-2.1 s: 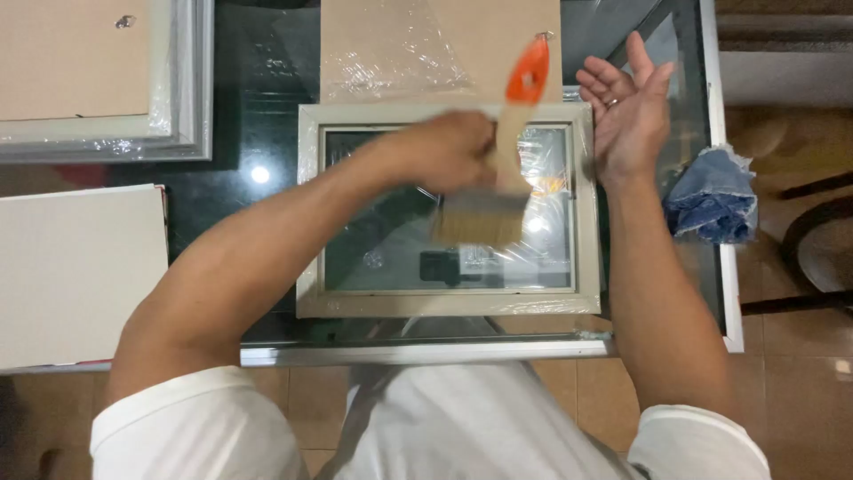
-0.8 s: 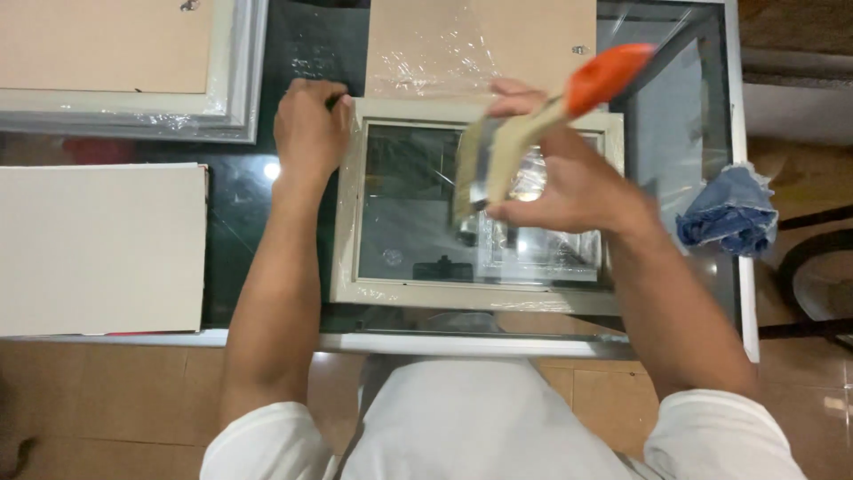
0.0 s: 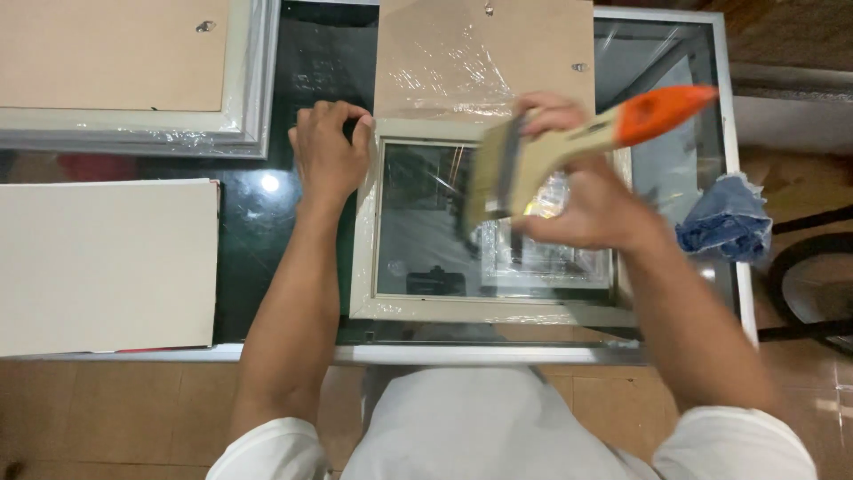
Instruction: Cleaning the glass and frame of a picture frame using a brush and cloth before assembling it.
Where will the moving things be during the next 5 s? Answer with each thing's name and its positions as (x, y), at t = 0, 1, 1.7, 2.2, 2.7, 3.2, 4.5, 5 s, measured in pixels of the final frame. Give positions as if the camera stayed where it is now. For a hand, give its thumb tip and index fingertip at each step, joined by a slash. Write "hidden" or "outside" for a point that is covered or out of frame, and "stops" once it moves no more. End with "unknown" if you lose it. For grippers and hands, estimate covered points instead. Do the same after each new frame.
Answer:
paintbrush with orange-tipped handle: (546, 157) (440, 244) (441, 268) (671, 262) (659, 114) (623, 69) (415, 316) (401, 313)
left hand: (364, 124)/(364, 122) (367, 119)/(363, 122) (368, 121)/(366, 124) (407, 112)/(401, 102) (478, 247)/(488, 232) (457, 269)/(473, 265) (359, 120)/(362, 122) (359, 119)/(361, 121)
right hand: (515, 216)/(524, 134) (432, 297)/(429, 235) (433, 321)/(430, 260) (672, 286)/(665, 256) (638, 140)/(629, 101) (608, 91)/(608, 51) (436, 336)/(395, 317) (421, 335)/(374, 317)

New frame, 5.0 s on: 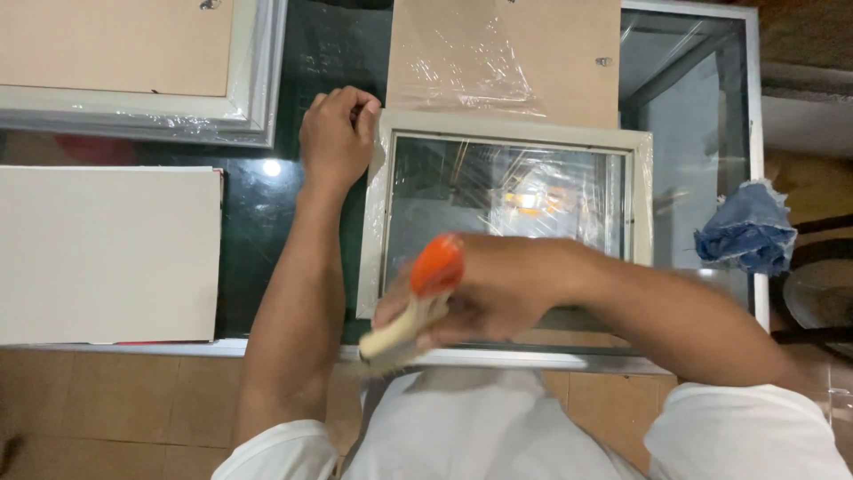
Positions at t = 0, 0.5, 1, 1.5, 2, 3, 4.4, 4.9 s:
paintbrush with orange-tipped handle: (411, 320) (419, 269) (434, 148) (482, 101) (516, 95) (549, 170) (717, 116) (475, 137)
right hand: (430, 344)/(382, 324) (429, 300)/(390, 266) (432, 173)/(416, 136) (468, 111)/(463, 70) (511, 110)/(503, 71) (549, 194)/(525, 167) (693, 113)/(717, 79) (466, 148)/(471, 117)

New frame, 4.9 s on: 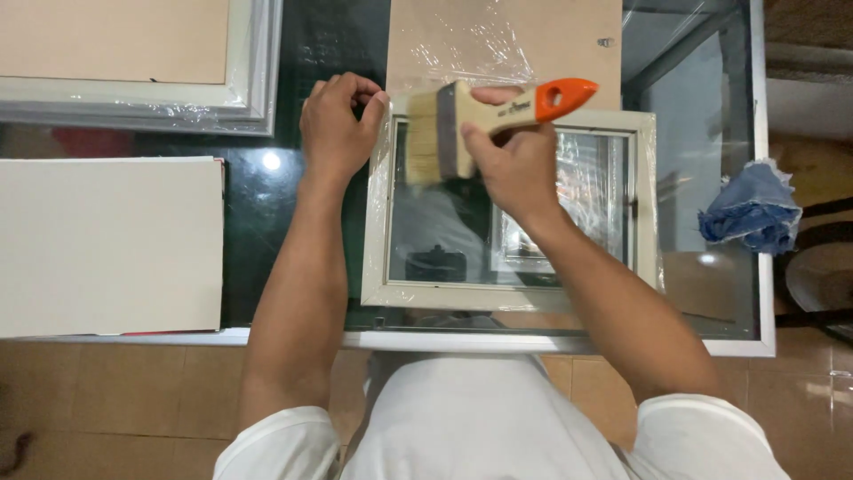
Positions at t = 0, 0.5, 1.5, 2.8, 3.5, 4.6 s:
paintbrush with orange-tipped handle: (480, 120) (733, 114) (709, 219) (697, 54) (509, 254) (725, 90)
right hand: (470, 131)/(476, 100) (731, 113)/(739, 100) (688, 228)/(690, 210) (672, 63)/(684, 36) (493, 265)/(483, 242) (715, 119)/(763, 96)

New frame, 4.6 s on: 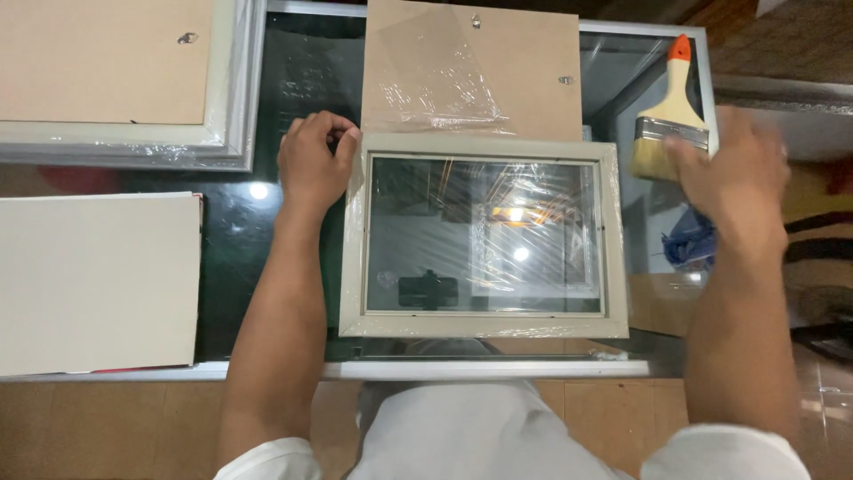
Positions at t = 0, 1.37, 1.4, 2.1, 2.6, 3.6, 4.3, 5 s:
blue denim cloth: (690, 237) (517, 235) (518, 233) (540, 224) (386, 225) (445, 189) (401, 226) (384, 248)
left hand: (349, 136)/(348, 138) (493, 219)/(495, 223) (496, 218)/(500, 223) (368, 145)/(360, 130) (378, 149)/(364, 137) (372, 145)/(365, 139) stops
right hand: (674, 143)/(716, 121) (523, 211)/(516, 168) (524, 211)/(520, 165) (531, 248)/(546, 201) (406, 244)/(383, 199) (466, 219)/(448, 172) (421, 255)/(408, 217) (411, 271)/(391, 237)

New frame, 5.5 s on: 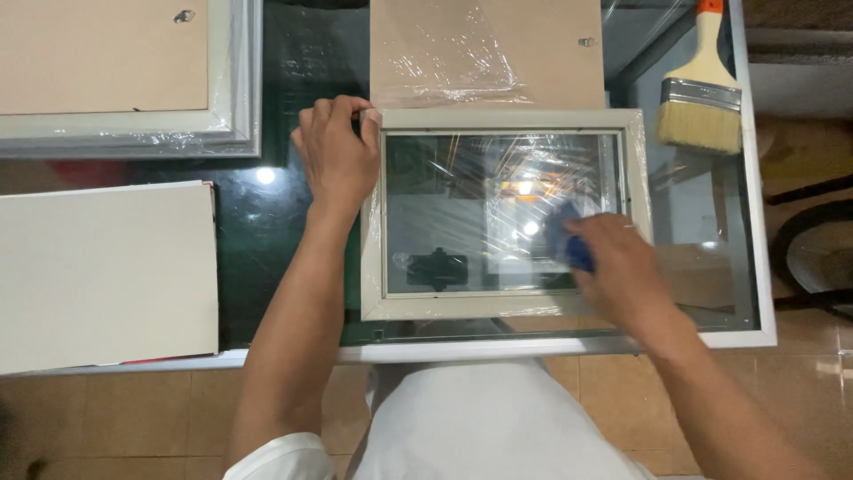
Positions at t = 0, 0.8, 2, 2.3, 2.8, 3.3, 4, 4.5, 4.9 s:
blue denim cloth: (570, 237) (510, 208) (612, 177) (485, 163) (614, 163) (594, 155) (403, 149) (415, 184) (425, 261)
right hand: (580, 270)/(566, 226) (526, 242)/(504, 197) (608, 208)/(600, 164) (504, 191)/(478, 152) (623, 190)/(618, 155) (582, 173)/(610, 151) (418, 160)/(401, 135) (427, 200)/(426, 184) (439, 278)/(432, 262)

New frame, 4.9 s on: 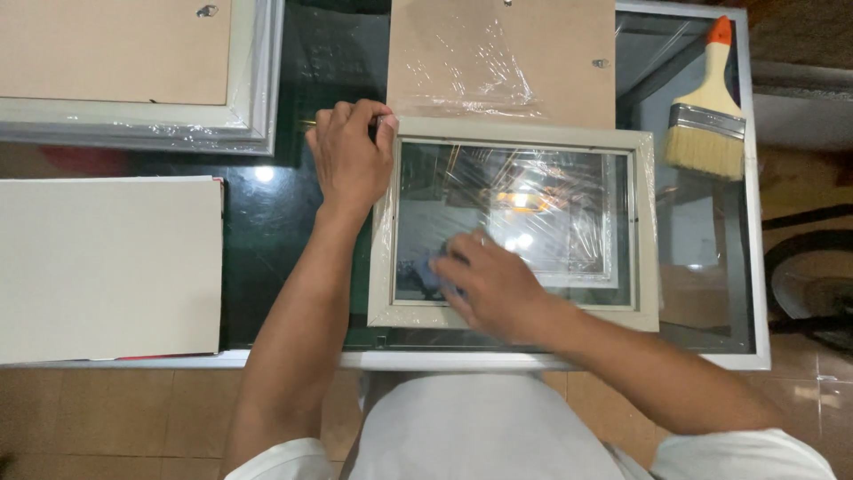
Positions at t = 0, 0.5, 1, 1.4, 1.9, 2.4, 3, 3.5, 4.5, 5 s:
blue denim cloth: (433, 269) (453, 194) (486, 154) (500, 275) (528, 277) (561, 189) (611, 164) (531, 272) (412, 197) (539, 169)
right hand: (445, 286)/(439, 270) (461, 211)/(458, 191) (490, 167)/(488, 146) (510, 290)/(500, 268) (539, 299)/(523, 276) (576, 205)/(564, 176) (608, 179)/(625, 164) (547, 285)/(527, 278) (420, 205)/(424, 188) (531, 180)/(547, 162)

